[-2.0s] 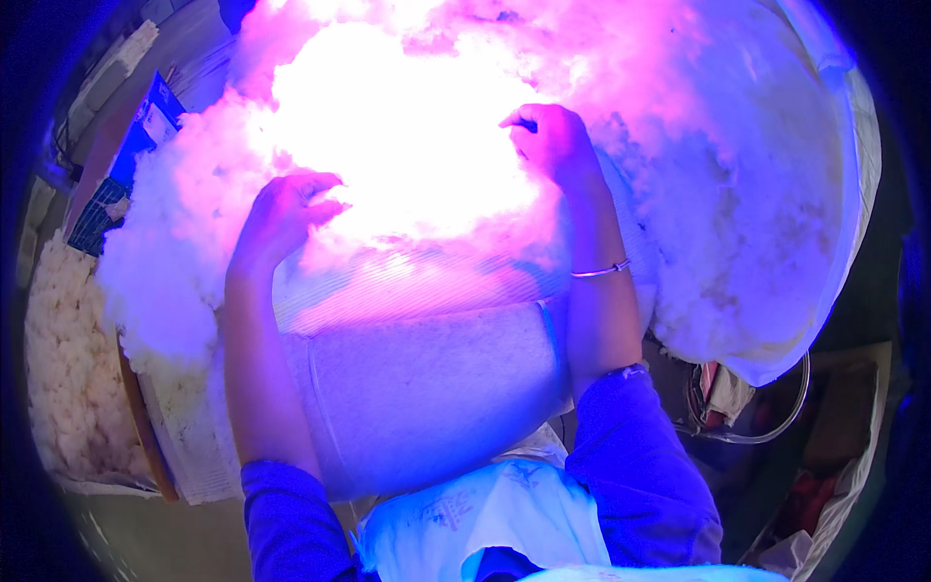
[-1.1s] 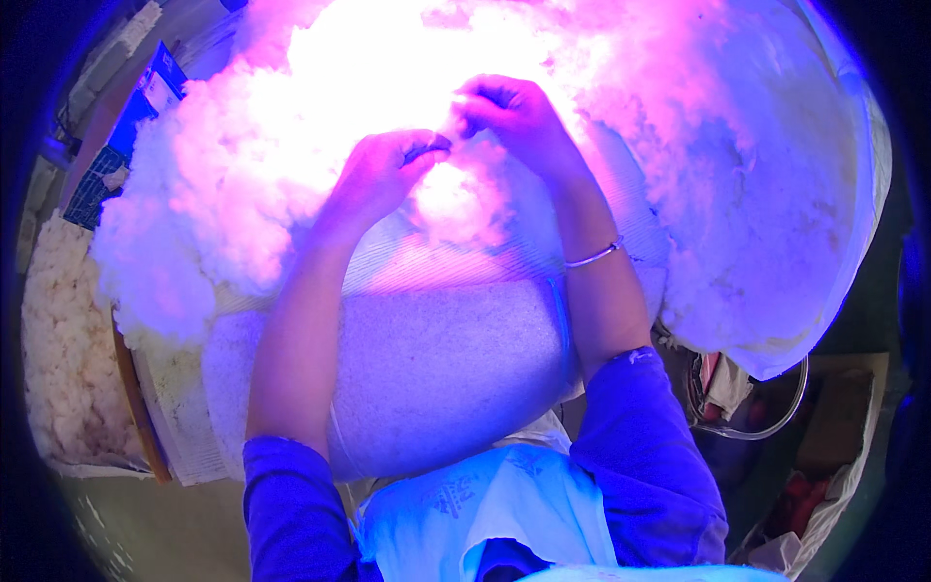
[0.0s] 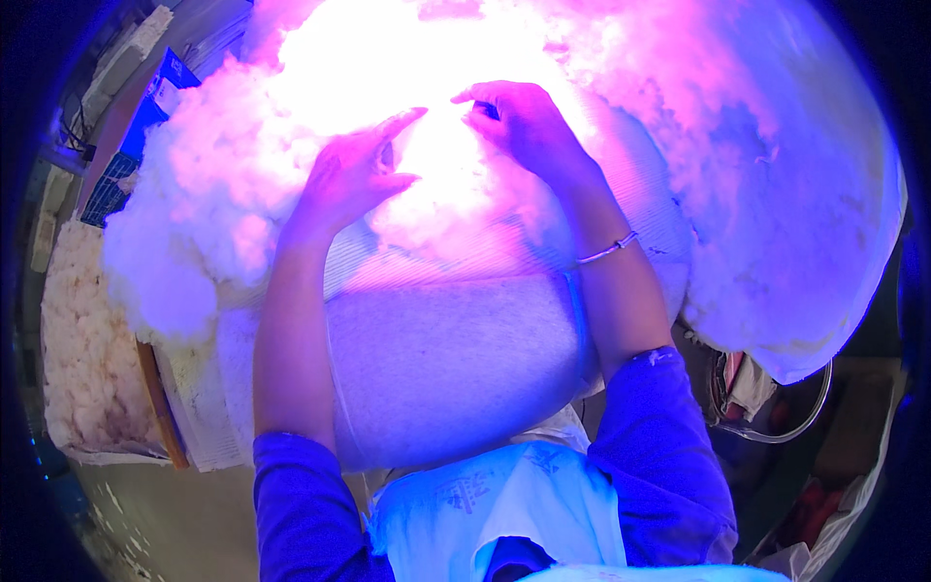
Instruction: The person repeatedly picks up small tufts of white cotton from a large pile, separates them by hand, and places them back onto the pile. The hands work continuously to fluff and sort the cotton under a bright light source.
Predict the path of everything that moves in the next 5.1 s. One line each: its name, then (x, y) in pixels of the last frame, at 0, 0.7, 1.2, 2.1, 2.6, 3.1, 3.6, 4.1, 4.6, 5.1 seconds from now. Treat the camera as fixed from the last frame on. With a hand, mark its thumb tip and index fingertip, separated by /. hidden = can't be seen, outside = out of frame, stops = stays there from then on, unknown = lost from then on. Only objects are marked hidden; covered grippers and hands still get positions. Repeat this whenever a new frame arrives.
fluffy white cotton clump: (436, 131) (431, 118) (437, 127) (434, 135) (439, 133) (435, 131) (427, 130) (424, 131) (431, 140) (429, 157)
left hand: (410, 182)/(419, 110) (410, 183)/(413, 104) (426, 135)/(420, 86) (403, 138)/(397, 116) (424, 142)/(411, 139) (415, 135)/(407, 138) (411, 133)/(401, 126) (407, 129)/(407, 124) (416, 138)/(425, 117) (391, 145)/(395, 116)
right hand: (468, 116)/(461, 101) (449, 106)/(450, 91) (435, 117)/(435, 117) (472, 142)/(467, 125) (509, 53)/(501, 48) (476, 132)/(466, 116) (472, 127)/(471, 118) (452, 140)/(449, 127) (444, 120)/(439, 114) (497, 170)/(483, 165)

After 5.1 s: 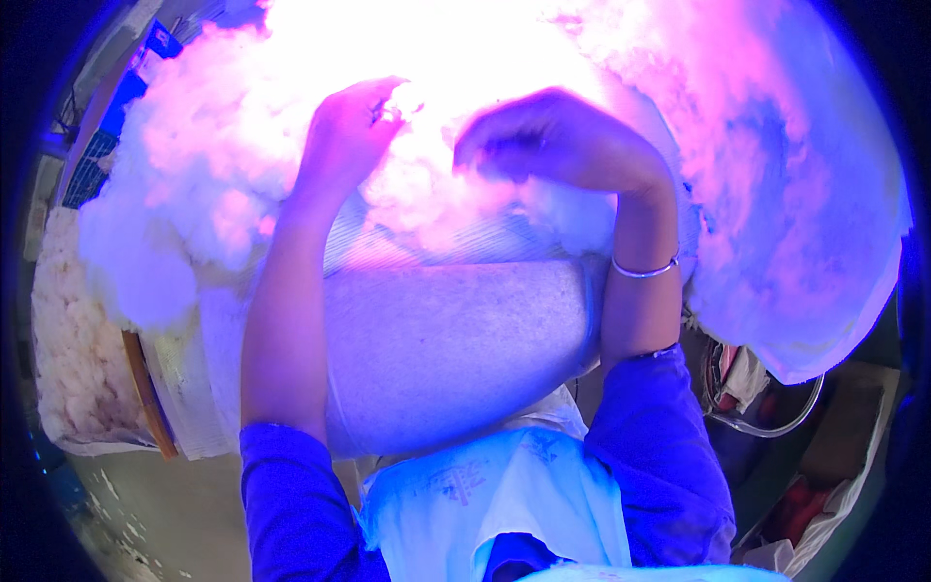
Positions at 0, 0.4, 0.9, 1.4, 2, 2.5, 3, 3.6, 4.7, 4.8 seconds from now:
fluffy white cotton clump: (429, 124) (438, 123) (447, 121) (475, 109) (452, 105) (460, 87) (445, 86) (451, 85) (457, 83) (461, 82)
left hand: (387, 111)/(393, 81) (386, 107)/(387, 78) (473, 140)/(471, 103) (443, 127)/(445, 111) (417, 116)/(417, 88) (439, 168)/(444, 150) (419, 144)/(417, 130) (445, 180)/(453, 170) (442, 176)/(457, 160) (454, 168)/(468, 151)
right hand: (507, 140)/(490, 134) (518, 159)/(504, 149) (462, 120)/(453, 112) (558, 48)/(543, 21) (502, 111)/(474, 74) (505, 85)/(514, 62) (505, 141)/(478, 119) (532, 112)/(524, 97) (514, 137)/(505, 118) (501, 139)/(491, 125)

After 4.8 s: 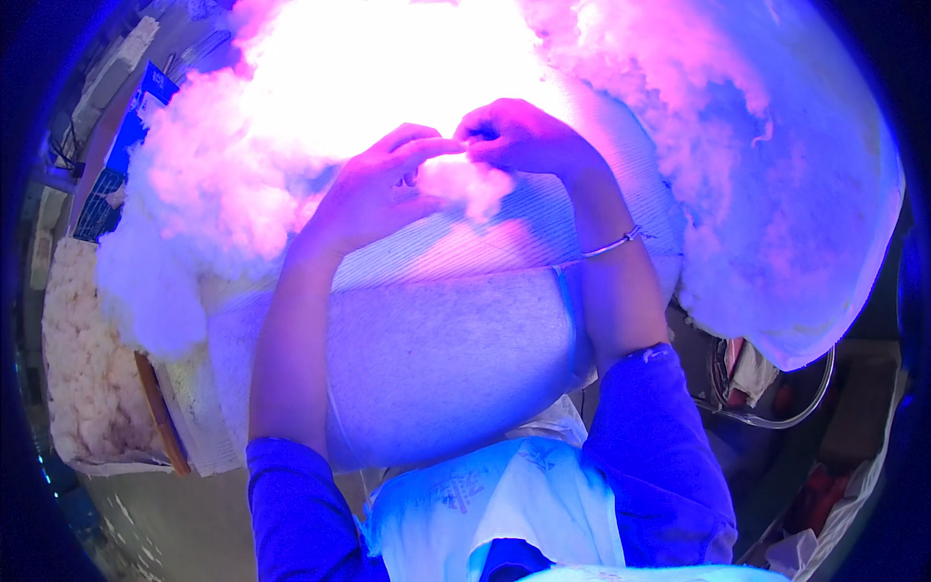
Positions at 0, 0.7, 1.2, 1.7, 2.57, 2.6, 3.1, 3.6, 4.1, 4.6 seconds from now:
fluffy white cotton clump: (433, 109) (427, 117) (434, 124) (434, 119) (415, 100) (415, 101) (414, 113) (403, 109) (433, 110) (434, 107)
left hand: (433, 191)/(444, 174) (391, 196)/(400, 180) (416, 187)/(421, 163) (409, 175)/(410, 153) (455, 184)/(450, 148) (456, 182)/(449, 142) (424, 149)/(428, 135) (413, 146)/(412, 142) (441, 181)/(429, 176) (446, 189)/(400, 196)
right hand: (476, 159)/(467, 146) (483, 117)/(470, 110) (484, 107)/(467, 98) (488, 165)/(479, 150) (479, 100)/(463, 79) (476, 103)/(463, 85) (446, 109)/(441, 99) (434, 174)/(413, 158) (579, 35)/(571, 22) (506, 108)/(498, 94)

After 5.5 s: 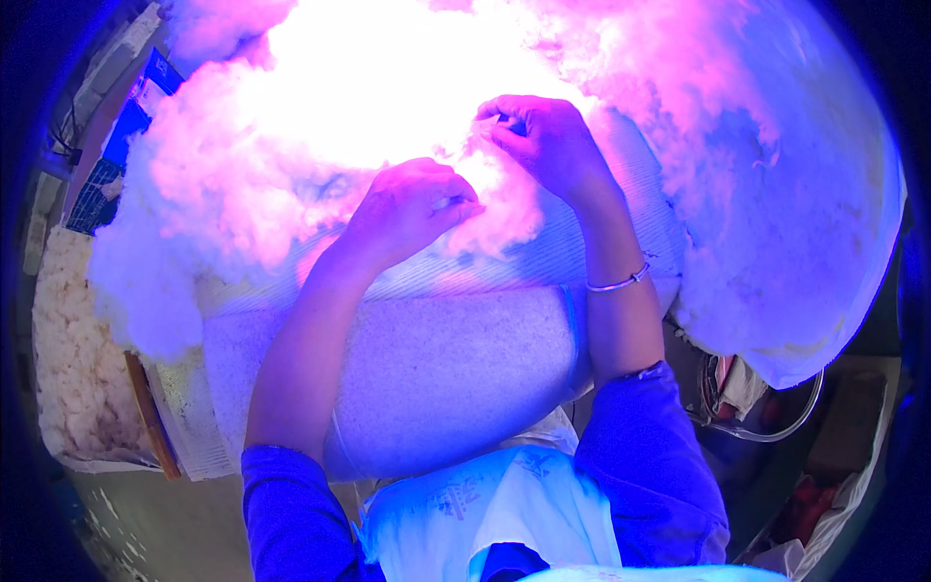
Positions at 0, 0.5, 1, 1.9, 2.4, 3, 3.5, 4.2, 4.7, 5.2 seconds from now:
fluffy white cotton clump: (444, 124) (431, 114) (420, 128) (440, 133) (443, 130) (432, 139) (437, 137) (441, 131) (453, 123) (452, 132)
left hand: (473, 213)/(465, 202) (464, 181)/(452, 147) (453, 175)/(442, 168) (385, 186)/(389, 170) (380, 187)/(388, 167) (415, 250)/(428, 244) (384, 233)/(397, 216) (360, 228)/(368, 218) (459, 192)/(471, 145) (431, 211)/(451, 185)
right hand: (488, 129)/(486, 115) (467, 146)/(463, 132) (507, 84)/(497, 80) (523, 109)/(508, 75) (531, 128)/(521, 121) (517, 109)/(505, 73) (529, 112)/(516, 104) (560, 99)/(552, 87) (500, 150)/(497, 146) (514, 108)/(513, 89)

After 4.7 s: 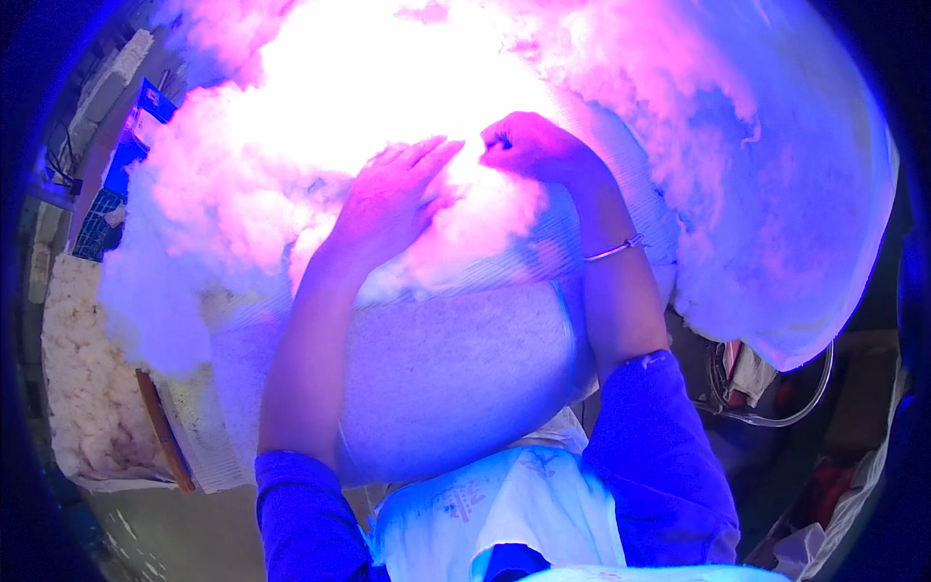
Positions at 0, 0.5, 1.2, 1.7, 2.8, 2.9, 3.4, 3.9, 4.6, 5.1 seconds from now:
fluffy white cotton clump: (436, 131) (436, 140) (394, 149) (423, 136) (372, 120) (383, 126) (416, 141) (413, 132) (406, 144) (416, 141)
left hand: (447, 198)/(455, 151) (421, 219)/(438, 191) (430, 167)/(424, 145) (430, 182)/(428, 164) (441, 174)/(436, 160) (430, 170)/(424, 157) (397, 182)/(390, 170) (379, 175)/(377, 147) (369, 172)/(370, 128) (402, 162)/(414, 140)
right hand: (485, 154)/(482, 150) (495, 111)/(493, 93) (448, 143)/(446, 140) (515, 80)/(509, 59) (205, 92)/(208, 69) (321, 103)/(316, 69) (504, 74)/(503, 65) (497, 48)/(503, 24) (438, 86)/(446, 76) (468, 51)/(460, 50)

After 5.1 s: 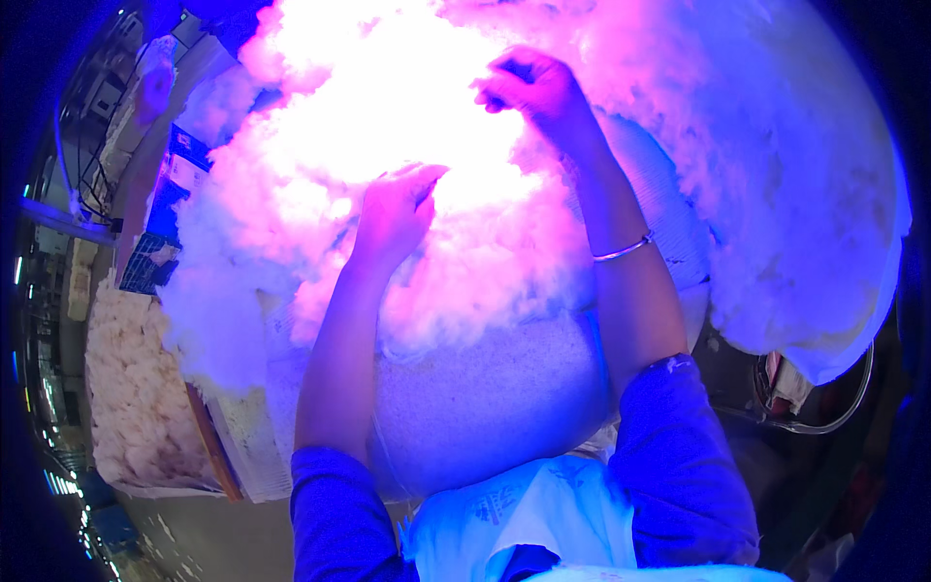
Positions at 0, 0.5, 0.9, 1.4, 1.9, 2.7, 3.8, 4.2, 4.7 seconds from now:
fluffy white cotton clump: (444, 175) (433, 201) (432, 196) (425, 195) (417, 198) (417, 190) (407, 197) (418, 168) (407, 143)
small cotton tuft: hidden hidden hidden hidden hidden hidden (414, 125) (246, 141) (145, 206)
left hand: (433, 194)/(443, 172) (417, 259)/(435, 225) (399, 222)/(349, 171) (392, 220)/(361, 189) (413, 223)/(403, 189) (363, 206)/(339, 181) (380, 196)/(366, 180) (399, 181)/(378, 161) (412, 183)/(388, 159)
right hand: (481, 81)/(474, 80) (443, 148)/(438, 138) (494, 126)/(483, 104) (433, 157)/(423, 146) (414, 118)/(410, 116) (464, 133)/(461, 126) (411, 130)/(407, 122) (255, 135)/(252, 126) (137, 207)/(134, 192)

